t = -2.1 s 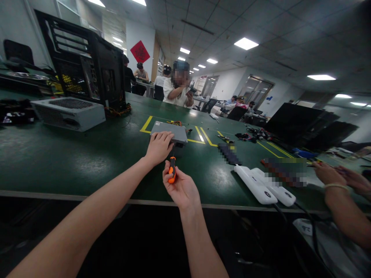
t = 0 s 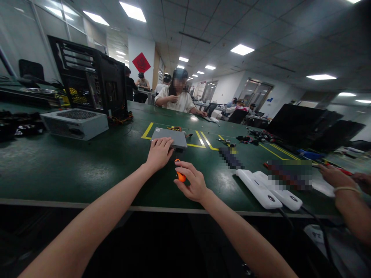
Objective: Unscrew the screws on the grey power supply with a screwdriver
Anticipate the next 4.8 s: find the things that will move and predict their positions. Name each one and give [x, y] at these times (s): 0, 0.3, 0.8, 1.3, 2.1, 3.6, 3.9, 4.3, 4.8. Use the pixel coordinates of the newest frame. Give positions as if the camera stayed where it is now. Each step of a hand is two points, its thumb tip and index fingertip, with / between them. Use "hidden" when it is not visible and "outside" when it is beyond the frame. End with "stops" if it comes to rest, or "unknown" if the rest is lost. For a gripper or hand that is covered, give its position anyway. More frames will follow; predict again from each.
right hand: [176, 182]/[174, 171] [178, 182]/[172, 170] [175, 183]/[170, 171] [171, 185]/[170, 174] [171, 184]/[169, 173] [180, 172]/[175, 167] [180, 173]/[175, 166] [179, 172]/[174, 167] [177, 171]/[173, 168]

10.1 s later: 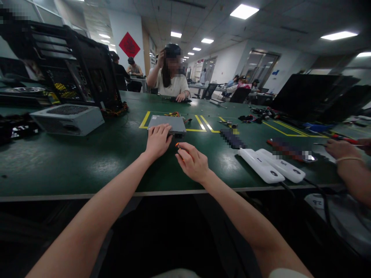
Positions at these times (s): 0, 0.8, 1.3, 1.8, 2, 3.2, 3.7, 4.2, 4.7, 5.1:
right hand: [180, 156]/[177, 153] [179, 157]/[175, 153] [172, 163]/[171, 162] [178, 160]/[171, 158] [176, 162]/[170, 159] [180, 157]/[176, 153] [180, 156]/[175, 151] [178, 157]/[176, 153] stops

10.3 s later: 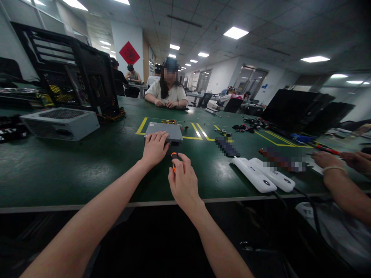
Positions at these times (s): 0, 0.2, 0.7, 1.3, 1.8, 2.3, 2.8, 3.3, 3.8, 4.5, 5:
right hand: [172, 168]/[171, 160] [172, 166]/[171, 159] [170, 166]/[170, 161] [174, 168]/[173, 160] [174, 171]/[169, 161] [174, 169]/[170, 159] [175, 167]/[167, 161] [168, 178]/[164, 170] [170, 175]/[167, 168] [171, 174]/[169, 169] [173, 170]/[171, 166]

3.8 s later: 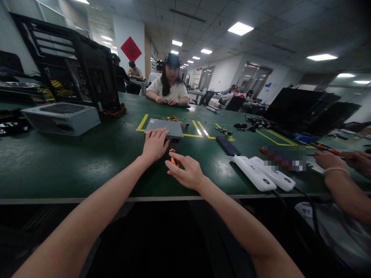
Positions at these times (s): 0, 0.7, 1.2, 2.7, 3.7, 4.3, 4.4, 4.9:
right hand: [170, 171]/[166, 164] [171, 170]/[169, 165] [173, 166]/[171, 162] [176, 164]/[169, 160] [176, 165]/[169, 161] [176, 164]/[172, 160] [175, 167]/[171, 162] [175, 164]/[174, 159]

